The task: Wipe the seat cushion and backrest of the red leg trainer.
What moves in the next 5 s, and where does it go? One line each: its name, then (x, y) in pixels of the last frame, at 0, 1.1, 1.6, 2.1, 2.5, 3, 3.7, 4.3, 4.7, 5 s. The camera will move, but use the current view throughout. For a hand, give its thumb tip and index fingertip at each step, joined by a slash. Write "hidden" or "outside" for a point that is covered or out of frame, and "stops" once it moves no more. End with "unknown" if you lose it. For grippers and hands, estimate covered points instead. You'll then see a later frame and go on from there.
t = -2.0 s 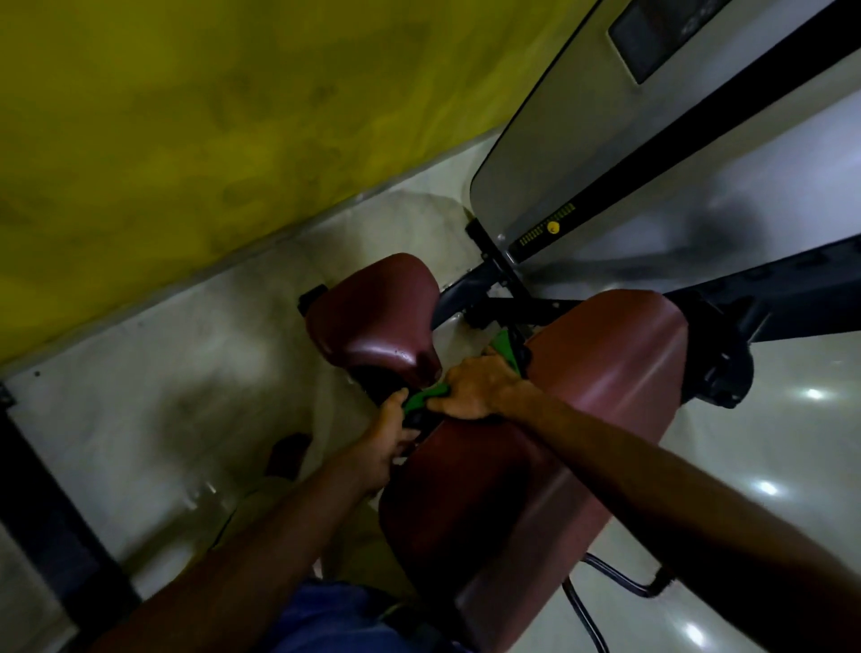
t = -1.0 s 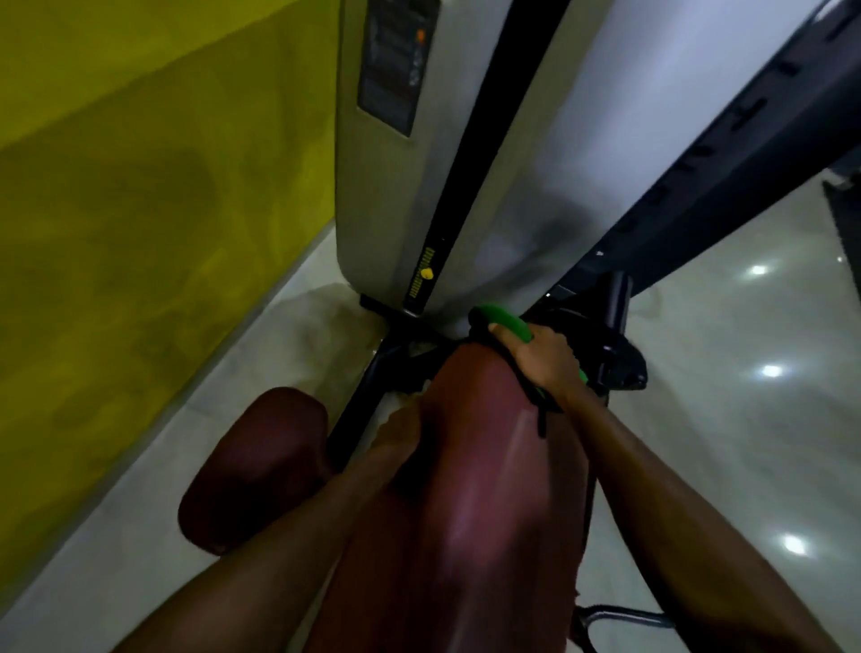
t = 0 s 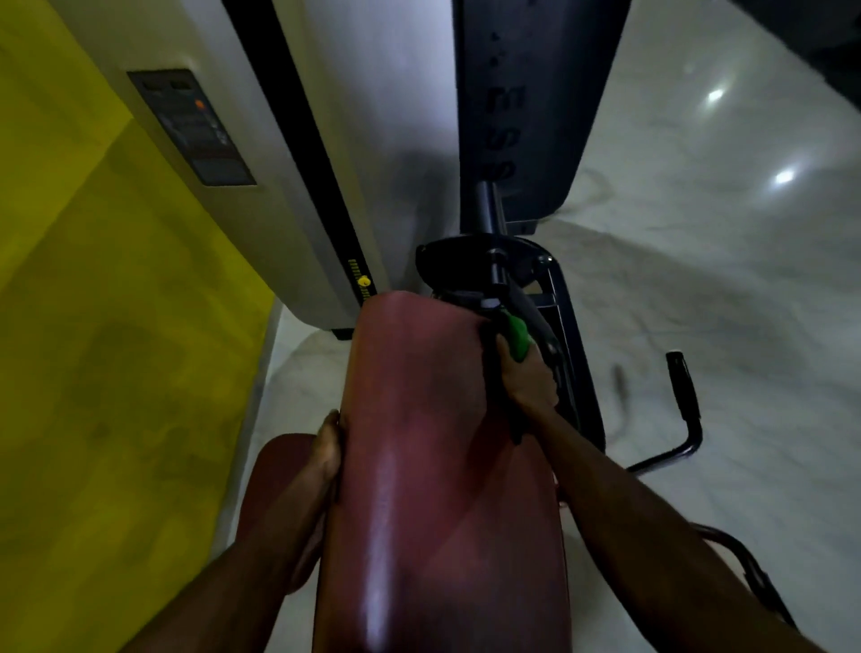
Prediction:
green cleaning cloth with black trim: (515, 347) (562, 549) outside (486, 630) outside outside (359, 456) (293, 610) (200, 652) (193, 626)
left hand: (335, 414)/(367, 430) (328, 507)/(363, 519) (335, 527)/(366, 530) (317, 530)/(356, 549) (317, 548)/(353, 566) (306, 600)/(339, 614) (293, 612)/(340, 632) (255, 623)/(293, 647) (184, 582)/(224, 609) (196, 583)/(208, 572)
right hand: (498, 334)/(509, 337) (548, 537)/(565, 544) outside/(558, 648) (446, 568)/(505, 552) outside/(518, 633) outside (330, 547)/(363, 508) outside (193, 614)/(203, 631) (211, 573)/(201, 572)

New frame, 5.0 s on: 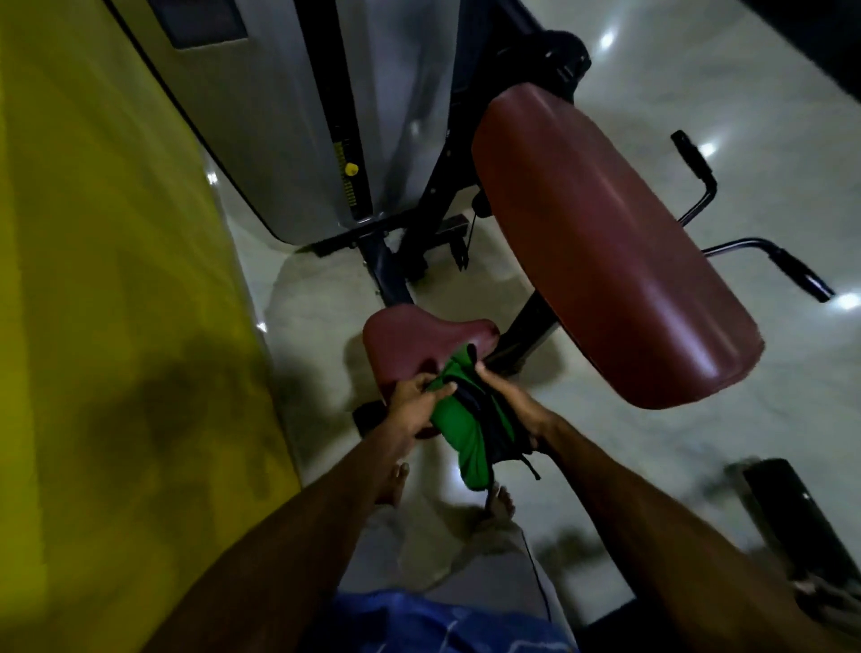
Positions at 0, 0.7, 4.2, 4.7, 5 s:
green cleaning cloth with black trim: (474, 417) (430, 380) (449, 351) (455, 366) (459, 374)
left hand: (457, 388)/(447, 388) (379, 384)/(383, 392) unknown
right hand: (474, 368)/(452, 383) (394, 416)/(405, 376) (429, 340)/(442, 325) unknown

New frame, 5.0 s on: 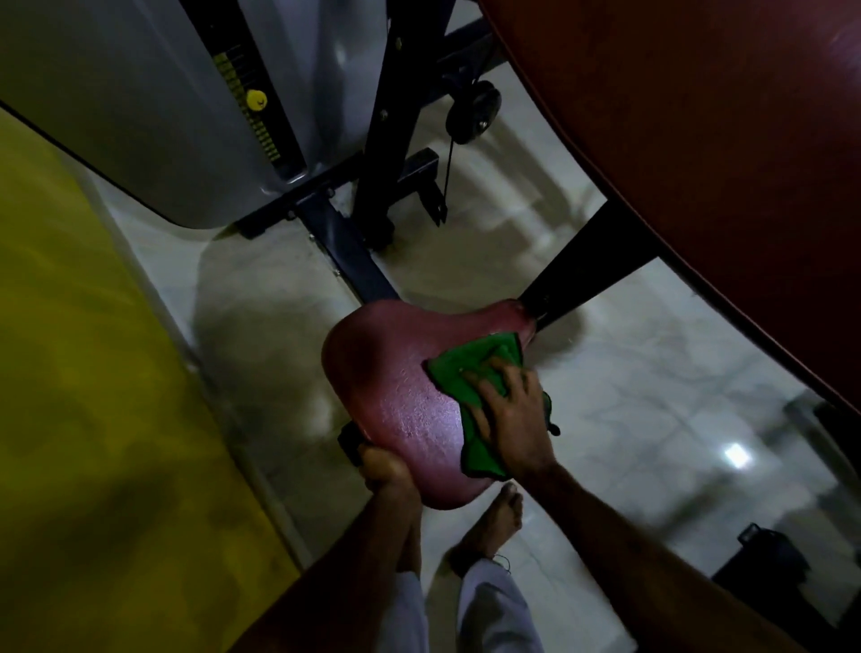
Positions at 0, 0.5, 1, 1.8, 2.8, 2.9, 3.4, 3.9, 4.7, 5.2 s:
green cleaning cloth with black trim: (487, 397) (493, 384) (469, 460) (379, 397) (401, 323) (422, 322) (492, 368) (467, 394) (477, 461) (756, 293)
left hand: (366, 447)/(379, 446) (370, 441)/(399, 436) (366, 442)/(400, 438) (351, 459)/(385, 455) unknown
right hand: (467, 398)/(466, 372) (505, 353)/(534, 338) (437, 506)/(440, 462) (367, 447)/(339, 415) (365, 291)/(398, 294) (389, 289)/(431, 304) (484, 354)/(534, 354) (402, 414)/(447, 358) (495, 433)/(476, 425) outside/(697, 222)

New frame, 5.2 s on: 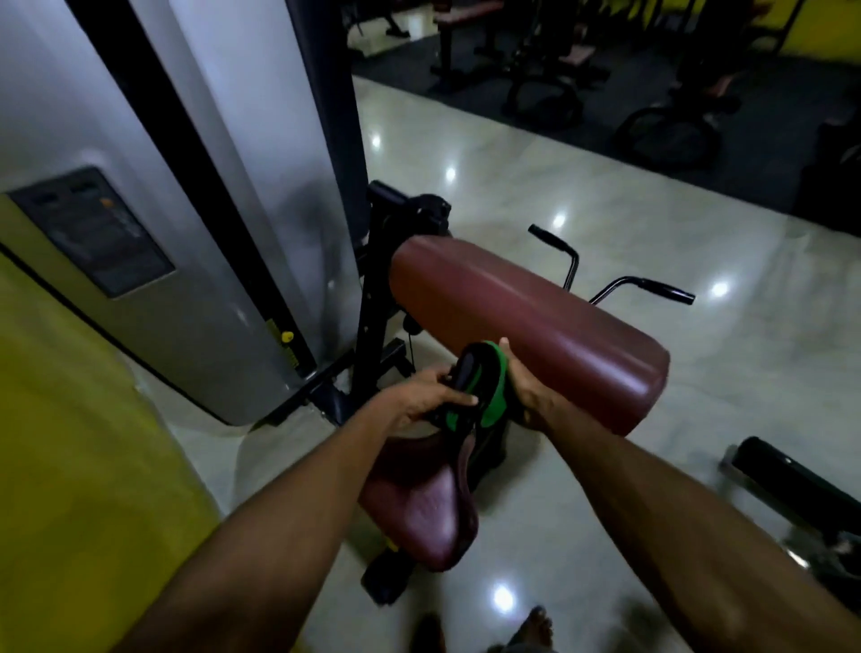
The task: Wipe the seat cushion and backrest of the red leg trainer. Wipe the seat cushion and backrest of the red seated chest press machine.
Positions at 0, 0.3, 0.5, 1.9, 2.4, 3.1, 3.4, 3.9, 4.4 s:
green cleaning cloth with black trim: (479, 390) (542, 292) (621, 273) (731, 164) (736, 120) (713, 92) (706, 79) (670, 72) (616, 64)
left hand: (477, 406)/(476, 387) (532, 271)/(526, 268) (621, 230)/(621, 231) (723, 120)/(717, 122) (773, 67)/(745, 76) (733, 44)/(716, 51) (695, 52)/(677, 73) (662, 49)/(637, 66) (604, 57)/(580, 44)
right hand: (506, 338)/(474, 372) (590, 247)/(555, 300) (672, 196)/(641, 228) (783, 168)/(778, 155) (757, 135)/(761, 129) (732, 76)/(725, 84) (712, 52)/(698, 62) (675, 39)/(669, 47) (619, 36)/(615, 39)

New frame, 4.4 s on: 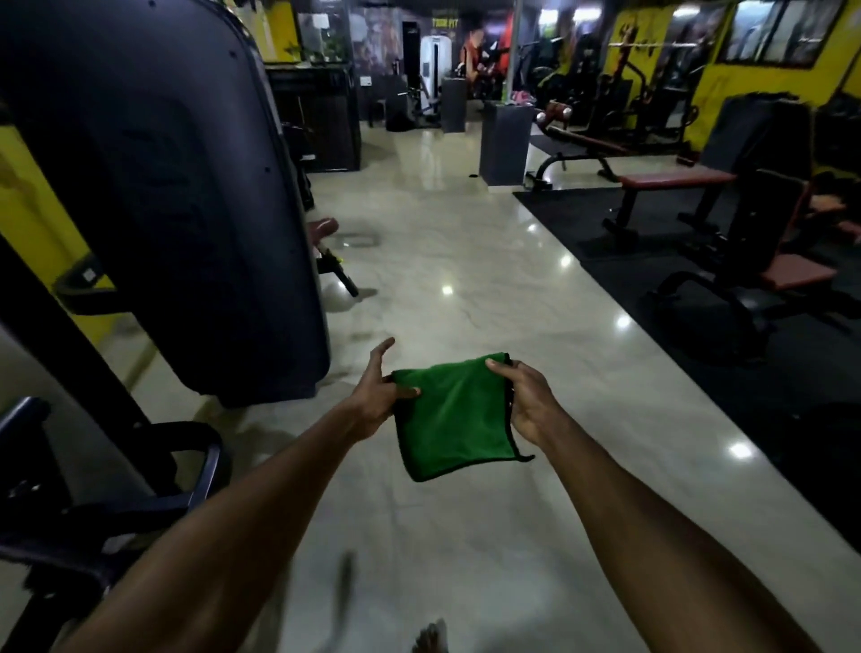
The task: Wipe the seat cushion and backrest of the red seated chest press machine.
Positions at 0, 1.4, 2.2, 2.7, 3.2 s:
green cleaning cloth with black trim: (455, 416) (405, 208) (364, 187) (342, 190) (323, 210)
left hand: (420, 394)/(400, 344) (382, 192)/(381, 198) (353, 178)/(357, 181) (324, 193)/(326, 198) (321, 207)/(322, 207)
right hand: (483, 366)/(485, 366) (418, 185)/(417, 197) (363, 182)/(360, 187) (335, 183)/(334, 186) (328, 211)/(321, 213)

